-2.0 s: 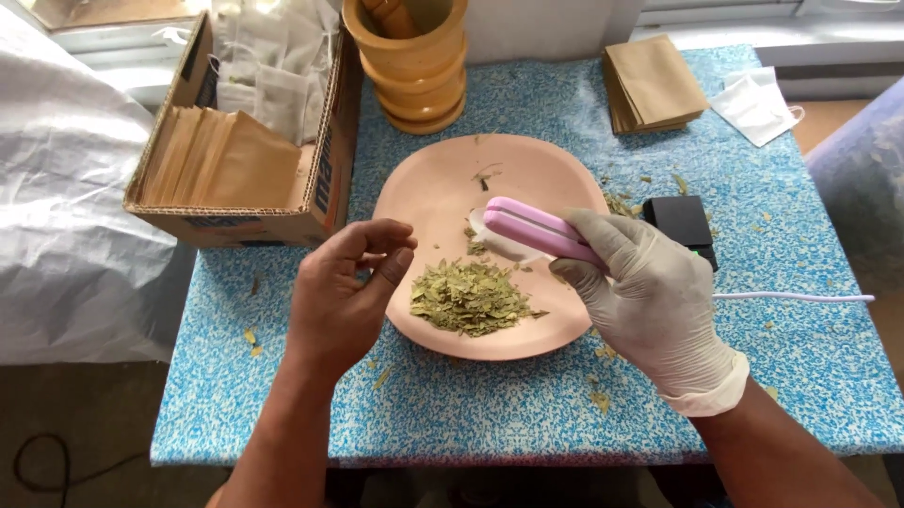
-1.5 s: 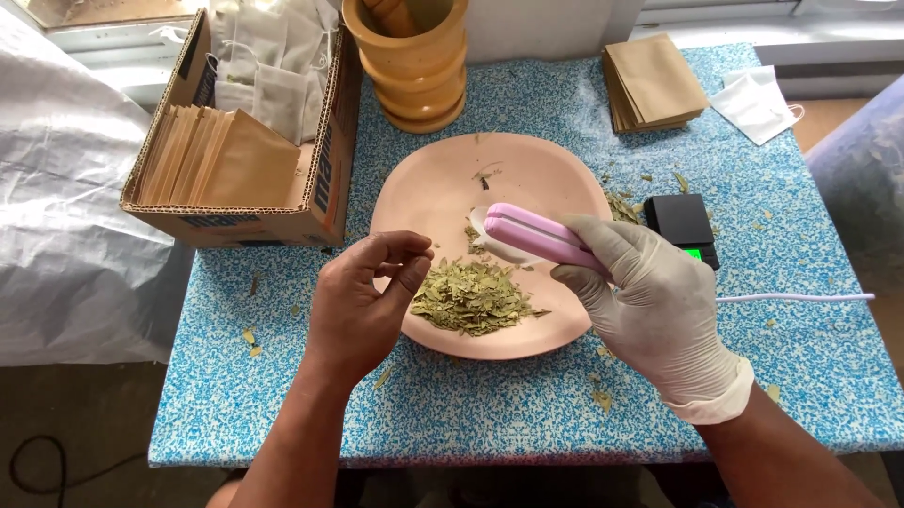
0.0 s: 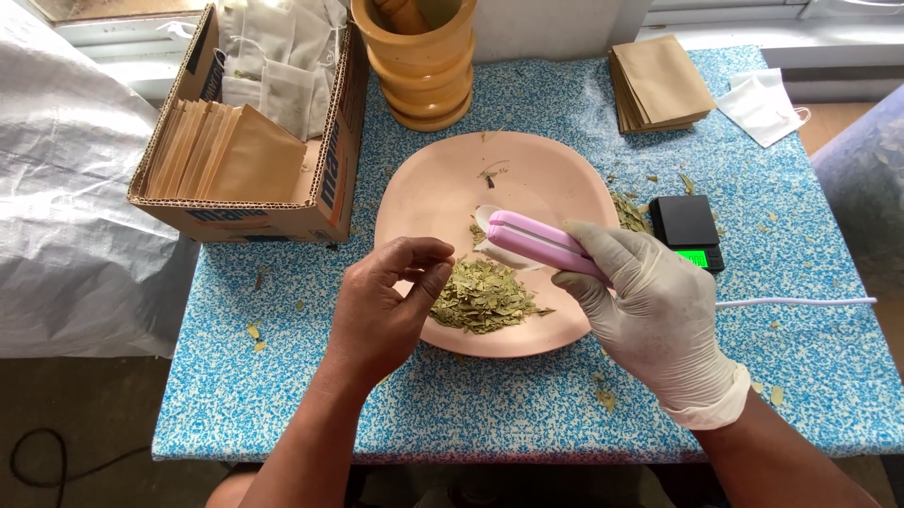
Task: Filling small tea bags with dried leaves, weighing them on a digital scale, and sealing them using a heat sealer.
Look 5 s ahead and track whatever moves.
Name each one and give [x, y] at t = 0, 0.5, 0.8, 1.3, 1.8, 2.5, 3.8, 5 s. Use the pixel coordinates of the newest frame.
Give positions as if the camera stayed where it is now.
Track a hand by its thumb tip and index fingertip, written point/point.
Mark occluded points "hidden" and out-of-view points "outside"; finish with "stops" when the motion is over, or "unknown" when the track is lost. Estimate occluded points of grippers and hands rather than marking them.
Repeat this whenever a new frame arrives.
pink heat sealer: [571, 253] [570, 254] [568, 254] [563, 261] [549, 273] [540, 285] stops
filled white tea bag: [508, 255] [507, 259] [505, 260] [501, 267] hidden hidden [490, 307] [489, 310]
left hand: [448, 269]/[452, 254] [453, 271]/[457, 257] [457, 273]/[460, 259] [461, 276]/[464, 261] [467, 281]/[467, 252] [472, 286]/[475, 263] [474, 289]/[480, 269] [475, 287]/[478, 281]
right hand: [558, 274]/[572, 228] [557, 275]/[570, 231] [555, 276]/[567, 232] [547, 284]/[560, 239] [535, 291]/[542, 247] [527, 302]/[535, 255] stops

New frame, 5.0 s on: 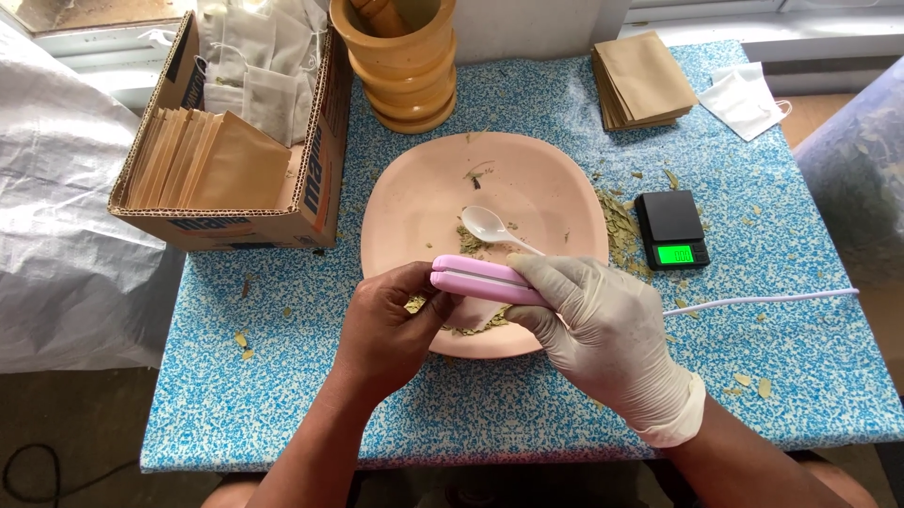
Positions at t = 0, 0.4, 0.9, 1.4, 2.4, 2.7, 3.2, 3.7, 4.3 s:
pink heat sealer: [520, 285] [539, 261] [794, 163] [795, 188] [724, 252] stops
filled white tea bag: [473, 312] [475, 301] [462, 297] [456, 287] [420, 317] stops
brown paper pouch: [646, 75] [646, 75] [646, 75] [646, 75] [646, 75] [626, 34] [637, 29] [462, 269] [433, 268]
left hand: [460, 289]/[463, 283] [460, 292]/[463, 286] [445, 289]/[449, 286] [427, 282]/[422, 261] [395, 236]/[381, 203] [379, 235]/[365, 202] [380, 238]/[368, 205] [433, 260]/[408, 188] [414, 242]/[394, 187]
right hand: [512, 303]/[515, 256] [525, 289]/[537, 218] [744, 178]/[774, 157] [729, 198]/[763, 200] [666, 72]/[690, 57] [631, 65]/[667, 69] [649, 67]/[672, 70] [525, 249]/[515, 215] [508, 273]/[513, 207]

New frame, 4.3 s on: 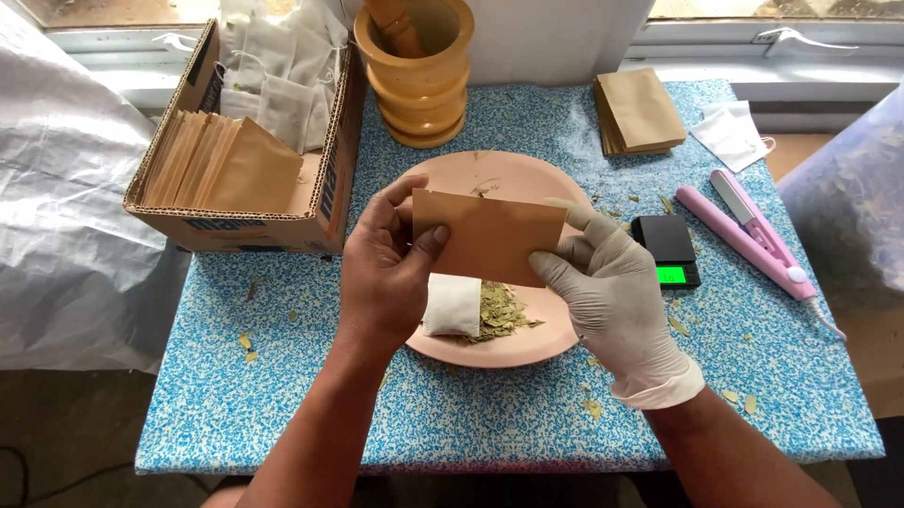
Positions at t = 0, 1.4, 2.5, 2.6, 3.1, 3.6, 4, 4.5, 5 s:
brown paper pouch: [489, 238] [488, 212] [481, 218] [479, 226] [478, 236] [485, 236] [494, 237] [496, 233] [485, 241]
left hand: [444, 232]/[427, 180] [495, 272]/[496, 229] [479, 278]/[483, 225] [480, 276]/[482, 223] [475, 266]/[470, 217] [490, 271]/[477, 218] [464, 247]/[452, 225] [442, 233]/[446, 233] [423, 232]/[436, 220]
right hand: [533, 260]/[537, 201] [519, 254]/[510, 223] [512, 262]/[502, 247] [519, 263]/[503, 261] [507, 275]/[490, 253] [514, 255]/[509, 233] [525, 256]/[534, 244] [532, 253]/[541, 243] [516, 269]/[535, 276]

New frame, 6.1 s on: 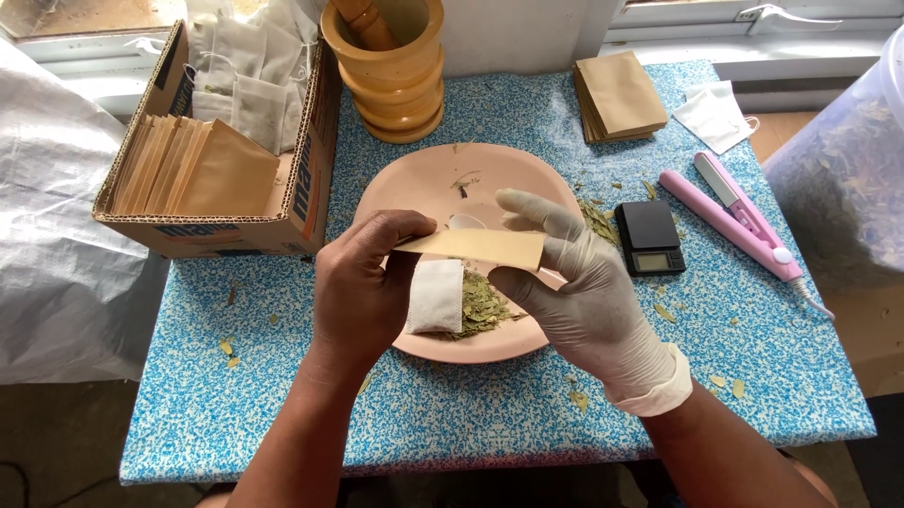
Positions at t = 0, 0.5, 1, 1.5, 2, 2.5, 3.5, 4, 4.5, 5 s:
brown paper pouch: [472, 247] [477, 250] [477, 262] [463, 290] [450, 291] [436, 282] [438, 284] [447, 294] [459, 307] [463, 279]
left hand: [415, 238]/[431, 226] [420, 239]/[437, 227] [409, 244]/[439, 229] [432, 324]/[459, 229] [445, 331]/[455, 236] [428, 316]/[442, 227] [435, 330]/[449, 228] [429, 339]/[458, 243] [437, 346]/[477, 258] [407, 286]/[442, 234]
right hand: [493, 279]/[488, 250] [491, 277]/[488, 265] [487, 287]/[473, 269] [489, 289]/[481, 214] [469, 289]/[489, 300] [488, 281]/[465, 279] [488, 291]/[465, 280] [490, 303]/[473, 313] [483, 310]/[503, 333] [500, 298]/[488, 305]

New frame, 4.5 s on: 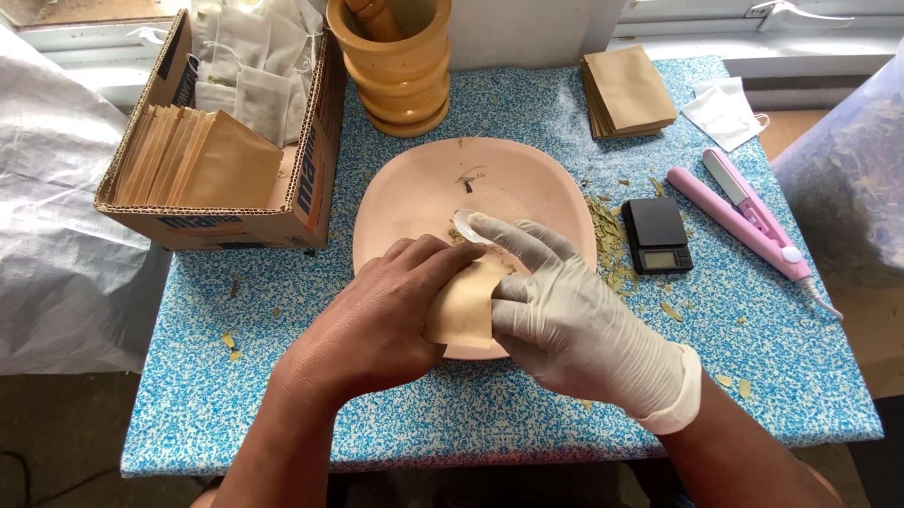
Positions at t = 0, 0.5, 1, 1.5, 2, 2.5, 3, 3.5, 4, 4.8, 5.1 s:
brown paper pouch: [463, 302] [468, 275] [471, 275] [469, 263] [475, 264] [464, 297] [462, 312] [454, 305] [442, 304] [376, 274] [377, 274]
left hand: [440, 341]/[483, 253] [411, 280]/[447, 229] [391, 283]/[447, 227] [410, 245]/[402, 246] [350, 245]/[374, 245] [432, 339]/[467, 229] [452, 352]/[475, 256] [451, 352]/[469, 253] [432, 337]/[454, 258] [382, 317]/[391, 224] [381, 320]/[386, 224]
right hand: [489, 306]/[508, 329] [506, 294]/[493, 301] [493, 300]/[472, 284] [503, 300]/[486, 275] [519, 287]/[495, 274] [500, 293]/[518, 327] [495, 296]/[514, 319] [479, 297]/[491, 324] [487, 299]/[475, 326] [457, 256]/[452, 244] [447, 250]/[446, 246]

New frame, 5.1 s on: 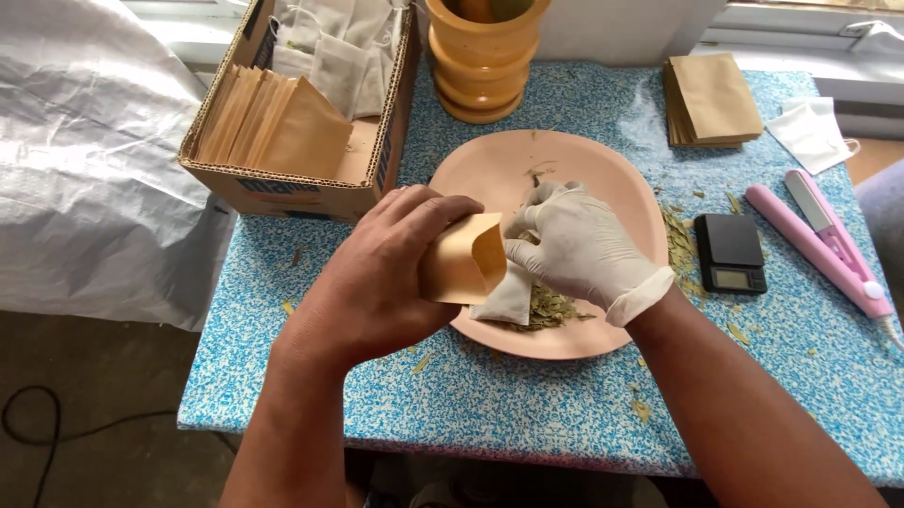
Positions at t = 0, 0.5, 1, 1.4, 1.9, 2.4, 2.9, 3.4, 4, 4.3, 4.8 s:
filled white tea bag: [506, 294] [506, 294] [511, 291] [497, 294] [515, 260] [535, 242] [566, 260] [564, 251] [559, 249] [553, 235] [614, 222]
brown paper pouch: [460, 261] [463, 264] [465, 264] [462, 264] [449, 258] [474, 271] [502, 296] [499, 292] [499, 291] [499, 291] [502, 259]
left hand: [458, 307]/[477, 211] [458, 308]/[479, 214] [455, 308]/[481, 218] [457, 308]/[479, 218] [447, 303]/[470, 209] [463, 314]/[501, 229] [504, 342]/[534, 262] [499, 335]/[535, 250] [507, 332]/[536, 249] [502, 336]/[533, 252] [498, 297]/[507, 208]
right hand: [512, 243]/[507, 239] [535, 249]/[511, 242] [520, 265]/[523, 270] [507, 255]/[513, 259] [537, 227]/[530, 220] [563, 234]/[537, 228] [551, 236]/[530, 220] [548, 246]/[537, 171] [548, 244]/[539, 237] [566, 219]/[559, 217] [654, 202]/[657, 188]

